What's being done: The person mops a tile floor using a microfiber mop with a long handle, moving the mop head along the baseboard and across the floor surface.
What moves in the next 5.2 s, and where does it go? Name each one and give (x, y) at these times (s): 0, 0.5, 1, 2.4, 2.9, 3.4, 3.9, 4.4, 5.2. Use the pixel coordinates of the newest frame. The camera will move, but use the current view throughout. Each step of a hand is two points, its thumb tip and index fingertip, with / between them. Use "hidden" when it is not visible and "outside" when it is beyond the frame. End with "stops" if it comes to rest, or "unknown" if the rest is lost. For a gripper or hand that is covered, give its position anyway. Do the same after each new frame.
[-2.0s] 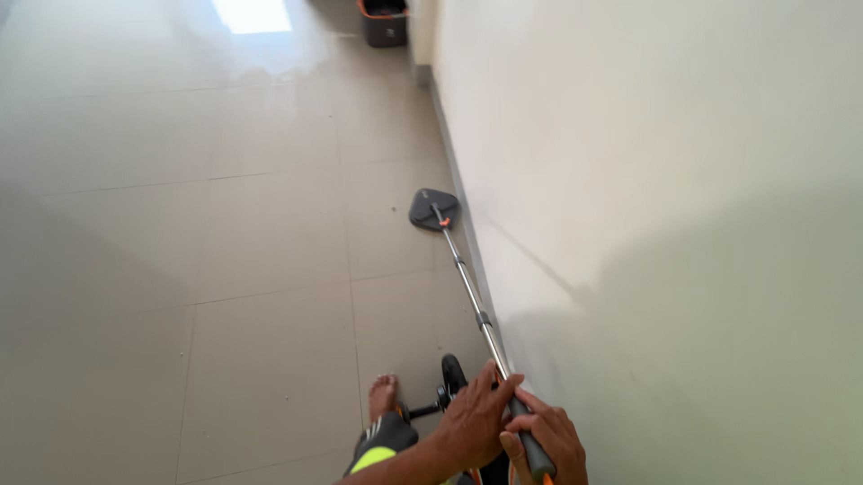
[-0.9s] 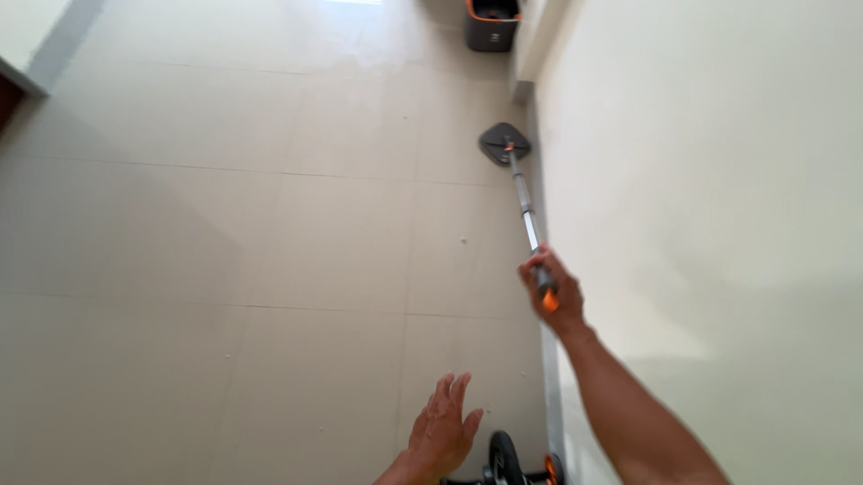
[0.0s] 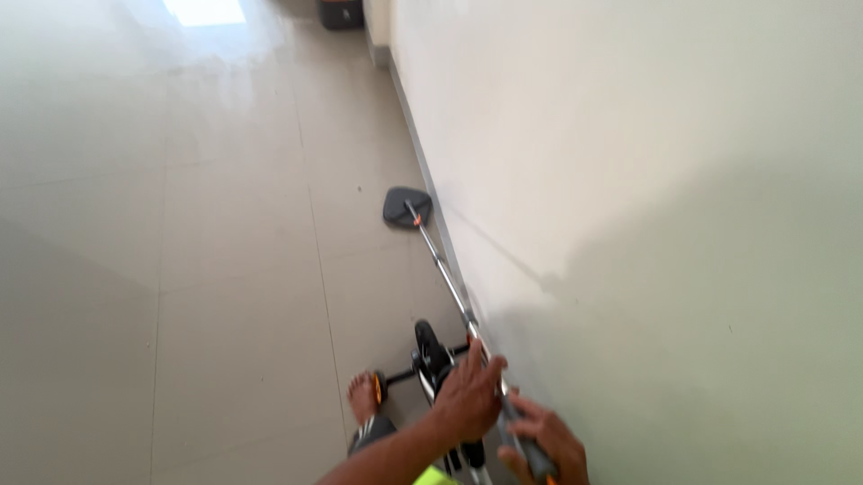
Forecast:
long-handled mop with gray head: (461, 304) (428, 229) (398, 121) (470, 303) (426, 152) (385, 218) (444, 327) (430, 280) (358, 181)
left hand: (499, 401)/(503, 364) (463, 323)/(451, 286) (376, 287)/(363, 274) (509, 412)/(514, 387) (409, 337)/(400, 306) (392, 364)/(380, 327) (510, 429)/(506, 415) (474, 380)/(475, 343) (369, 330)/(350, 296)
right hand: (501, 442)/(515, 428) (460, 332)/(469, 332) (407, 165)/(413, 164) (512, 427)/(525, 441) (444, 191)/(448, 186) (409, 278)/(410, 276) (515, 481)/(520, 463) (478, 401)/(486, 402) (367, 231)/(374, 227)

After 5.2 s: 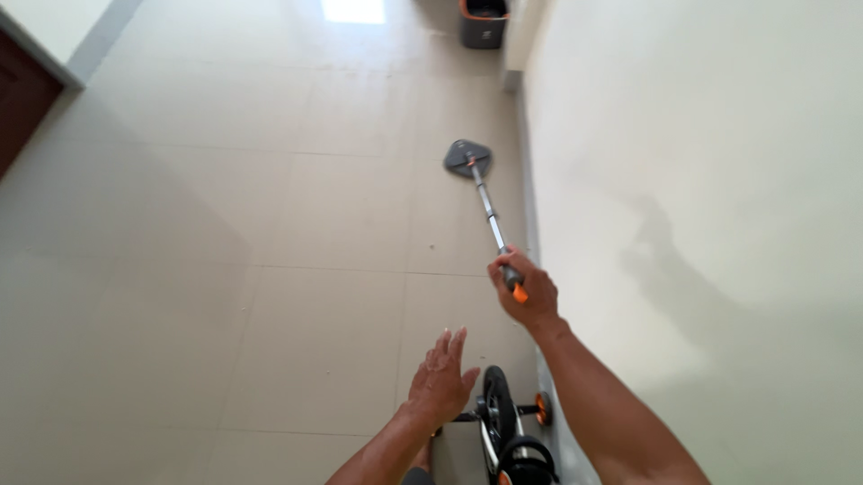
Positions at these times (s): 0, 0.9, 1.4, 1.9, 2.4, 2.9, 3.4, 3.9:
long-handled mop with gray head: (491, 214) (558, 377) (465, 232) (455, 189) (485, 345) (518, 375) (435, 203) (437, 160)
left hand: (476, 372)/(459, 330) outside/(607, 483) (475, 371)/(467, 328) (439, 369)/(427, 331) (516, 451)/(527, 405) outside/(549, 475) (429, 319)/(418, 280) (415, 322)/(408, 292)
right hand: (491, 268)/(498, 264) outside (482, 314)/(486, 305) (458, 253)/(465, 245) outside outside (445, 273)/(451, 277) (444, 228)/(448, 218)

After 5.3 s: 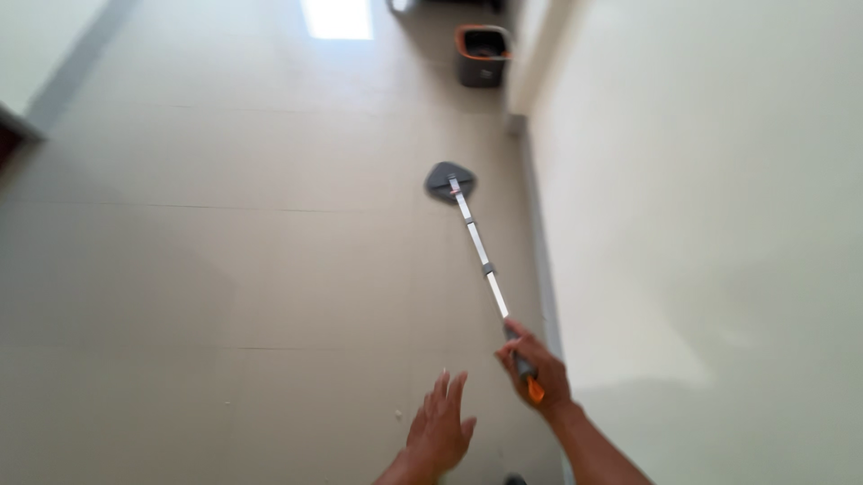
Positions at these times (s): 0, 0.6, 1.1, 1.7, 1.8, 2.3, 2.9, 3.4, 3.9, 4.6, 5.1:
long-handled mop with gray head: (487, 267) (458, 197) (517, 360) (574, 433) (562, 411) (508, 240) (497, 190) (569, 364) (591, 437) (514, 205) (517, 184)
left hand: (473, 423)/(460, 373) (413, 440)/(394, 402) outside/(506, 424) outside outside (492, 388)/(479, 335) (466, 378)/(451, 343) (572, 469)/(574, 403) outside (505, 354)/(491, 312) (500, 341)/(481, 309)
right hand: (495, 354)/(505, 353) (459, 262)/(466, 254) (520, 472)/(527, 454) outside outside (514, 318)/(522, 321) (500, 248)/(508, 246) (584, 484)/(593, 481) outside (526, 266)/(530, 266) (520, 247)/(525, 247)

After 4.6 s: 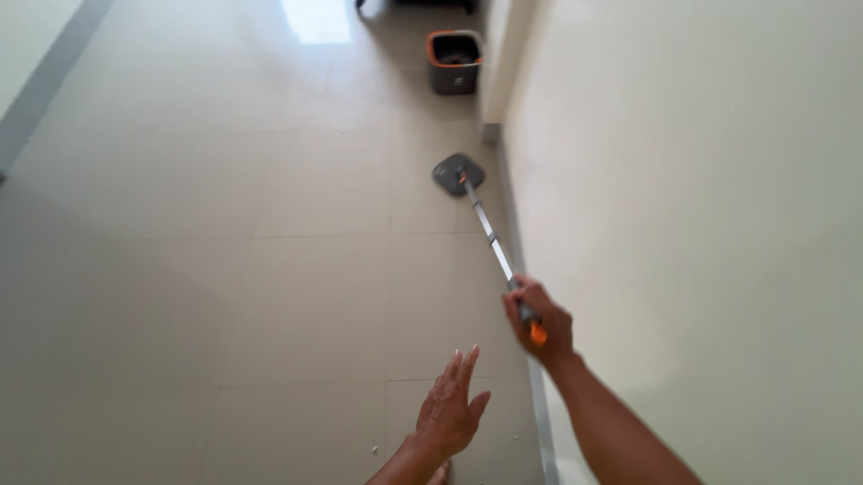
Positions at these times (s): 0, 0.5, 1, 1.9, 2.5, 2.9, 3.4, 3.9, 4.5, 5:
long-handled mop with gray head: (491, 236) (496, 211) (605, 465) (542, 333) (514, 218) (536, 292) outside (557, 478) (482, 208) (476, 289)
left hand: (488, 394)/(473, 349) (483, 378)/(465, 342) outside (544, 470)/(533, 411) (486, 391)/(469, 349) (530, 441)/(515, 385) outside outside (437, 413)/(427, 374) (467, 445)/(453, 391)
right hand: (506, 300)/(511, 299) (502, 276)/(507, 276) outside (548, 442)/(560, 444) (510, 298)/(519, 293) (527, 397)/(544, 388) outside outside (488, 255)/(492, 251) (479, 380)/(489, 373)

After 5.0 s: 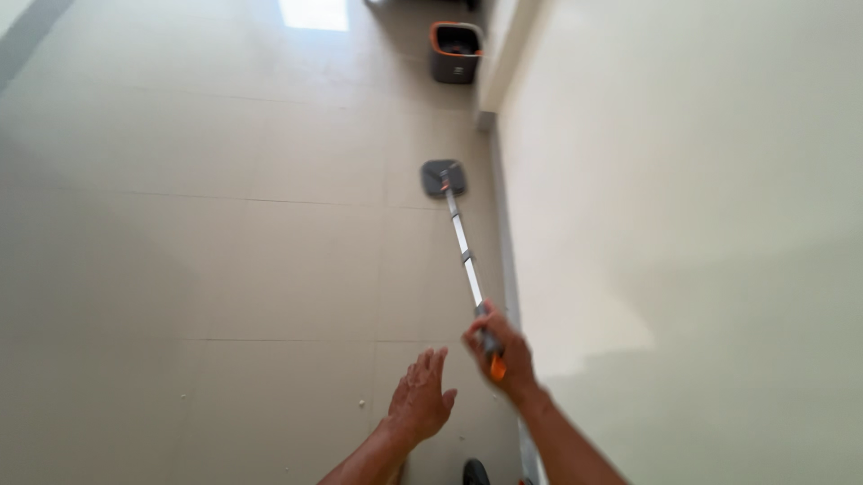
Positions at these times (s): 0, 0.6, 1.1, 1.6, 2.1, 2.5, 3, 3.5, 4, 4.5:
long-handled mop with gray head: (467, 255) outside (463, 367) (414, 185) (399, 279) (415, 454) (433, 468) (397, 242) (376, 211) (384, 449)
left hand: (451, 395)/(440, 349) outside (499, 457)/(499, 439) (377, 374)/(368, 337) (395, 410)/(389, 366) outside outside (372, 392)/(370, 344) (367, 395)/(362, 352) outside
right hand: (466, 336)/(475, 330) outside outside (418, 237)/(423, 231) (398, 371)/(408, 361) outside outside (414, 319)/(422, 313) (379, 285)/(387, 277) outside

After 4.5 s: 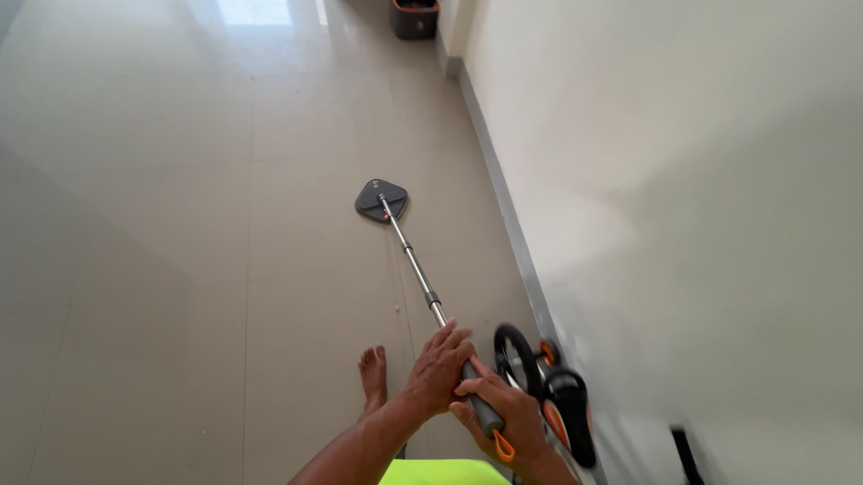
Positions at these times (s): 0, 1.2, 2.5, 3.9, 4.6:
long-handled mop with gray head: (430, 298) (359, 148) (384, 377) (351, 234) (356, 385)
left hand: (467, 388)/(474, 354) (370, 285)/(363, 254) (450, 448)/(440, 446) (370, 345)/(359, 307) (419, 447)/(409, 444)
right hand: (455, 405)/(464, 389) (365, 211)/(374, 209) outside (358, 319)/(366, 307) outside

